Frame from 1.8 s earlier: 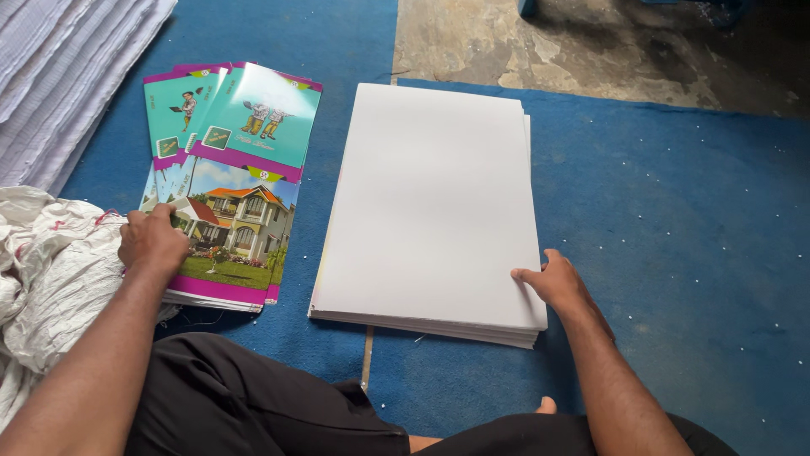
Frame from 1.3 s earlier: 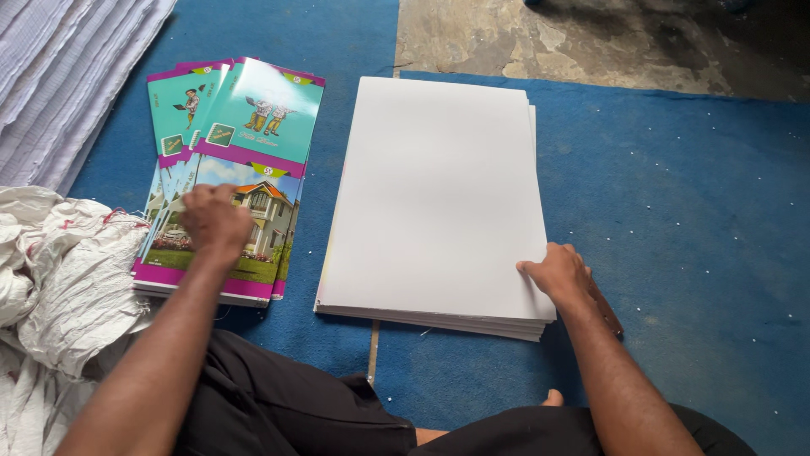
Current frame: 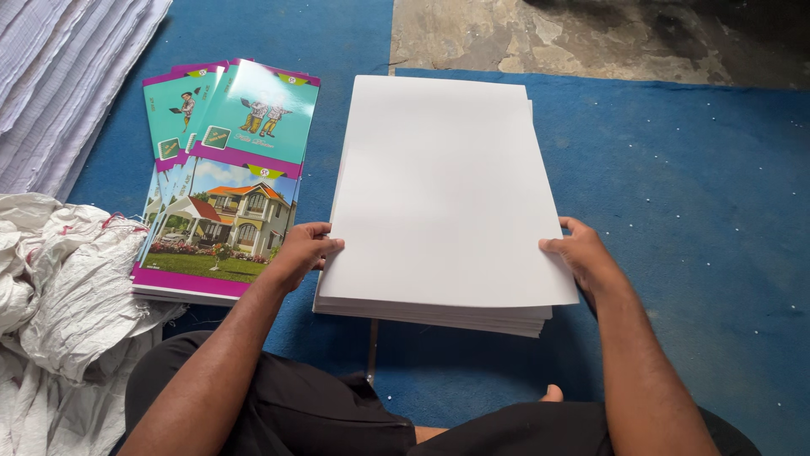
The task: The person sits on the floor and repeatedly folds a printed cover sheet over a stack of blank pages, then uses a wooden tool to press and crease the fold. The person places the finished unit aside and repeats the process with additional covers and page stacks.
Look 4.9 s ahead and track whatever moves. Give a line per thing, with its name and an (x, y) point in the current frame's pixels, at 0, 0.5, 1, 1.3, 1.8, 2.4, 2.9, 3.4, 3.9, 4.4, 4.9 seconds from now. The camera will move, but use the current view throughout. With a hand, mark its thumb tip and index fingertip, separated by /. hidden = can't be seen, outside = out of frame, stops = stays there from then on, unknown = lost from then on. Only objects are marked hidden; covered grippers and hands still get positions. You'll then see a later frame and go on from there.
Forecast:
printed cover sheet with blank pages: (445, 190) (479, 190) (473, 189) (469, 189) (471, 187) (443, 171) (432, 165) (433, 170) stops
left hand: (344, 242)/(338, 231) (380, 245)/(373, 228) (387, 244)/(373, 232) (383, 247)/(398, 226) (410, 224)/(405, 227) (403, 204)/(399, 220) (395, 212)/(396, 221) (393, 215)/(388, 226) (385, 225)/(370, 215) (376, 221)/(368, 212) (370, 219)/(366, 210)
right hand: (541, 243)/(551, 222) (573, 239)/(586, 209) (548, 214)/(561, 195) (497, 212)/(528, 187) (469, 229)/(472, 189) (410, 244)/(414, 213) (426, 209)/(439, 179) (431, 203)/(450, 172) (428, 205)/(446, 174) stops

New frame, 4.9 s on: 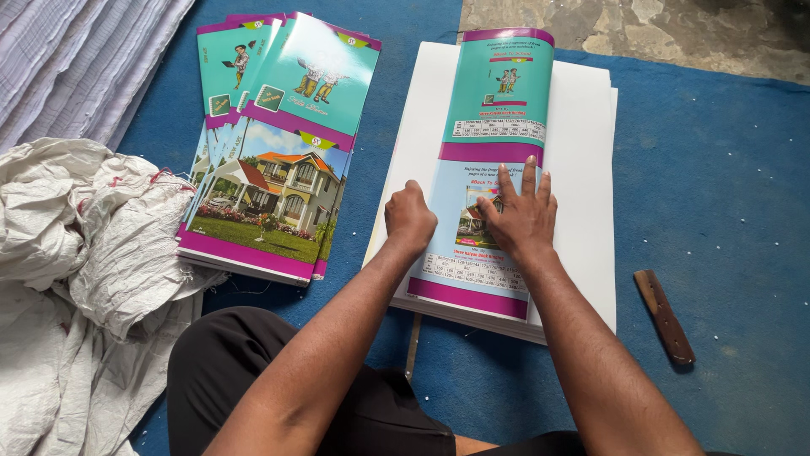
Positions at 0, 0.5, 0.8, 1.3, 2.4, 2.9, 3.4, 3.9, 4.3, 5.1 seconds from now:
flat brown wooden creasing tool: (664, 318) (664, 318) (664, 318) (664, 318) (664, 318) (664, 318) (658, 314) (631, 233) (549, 228) (551, 178)
left hand: (420, 210)/(416, 200) (419, 209)/(420, 193) (441, 216)/(447, 209) (456, 241)/(477, 196) (467, 255)/(474, 197) (467, 253)/(473, 199) (467, 255)/(476, 197) (466, 254)/(476, 196) (465, 253)/(475, 200) (467, 251)/(488, 178)
right hand: (480, 200)/(502, 170) (480, 201)/(501, 172) (482, 199)/(502, 170) (487, 200)/(502, 167) (532, 221)/(540, 195) (640, 271)/(653, 248) (656, 320)/(674, 304) (619, 244)/(623, 231) (552, 241)/(539, 213) (557, 192)/(547, 166)

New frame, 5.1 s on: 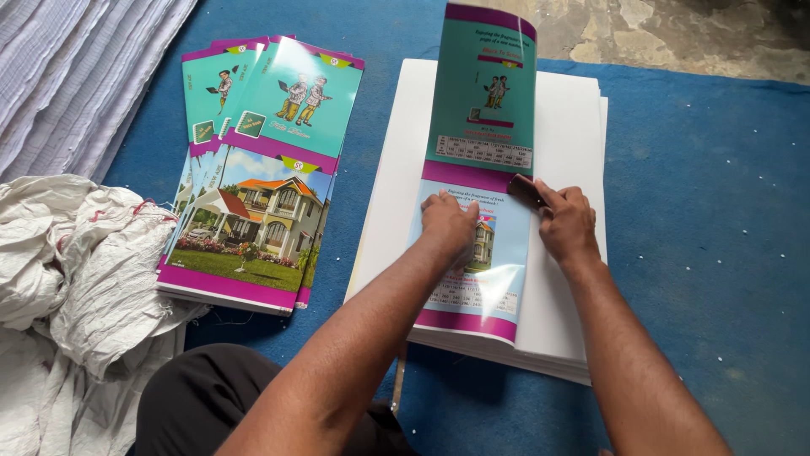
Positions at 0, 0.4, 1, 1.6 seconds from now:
flat brown wooden creasing tool: (537, 200) (541, 168) (546, 133) (548, 102)
left hand: (456, 275)/(475, 200) (457, 272)/(474, 195) (452, 262)/(473, 193) (460, 245)/(471, 193)
right hand: (547, 211)/(536, 185) (549, 177)/(541, 151) (552, 145)/(552, 120) (551, 116)/(557, 91)

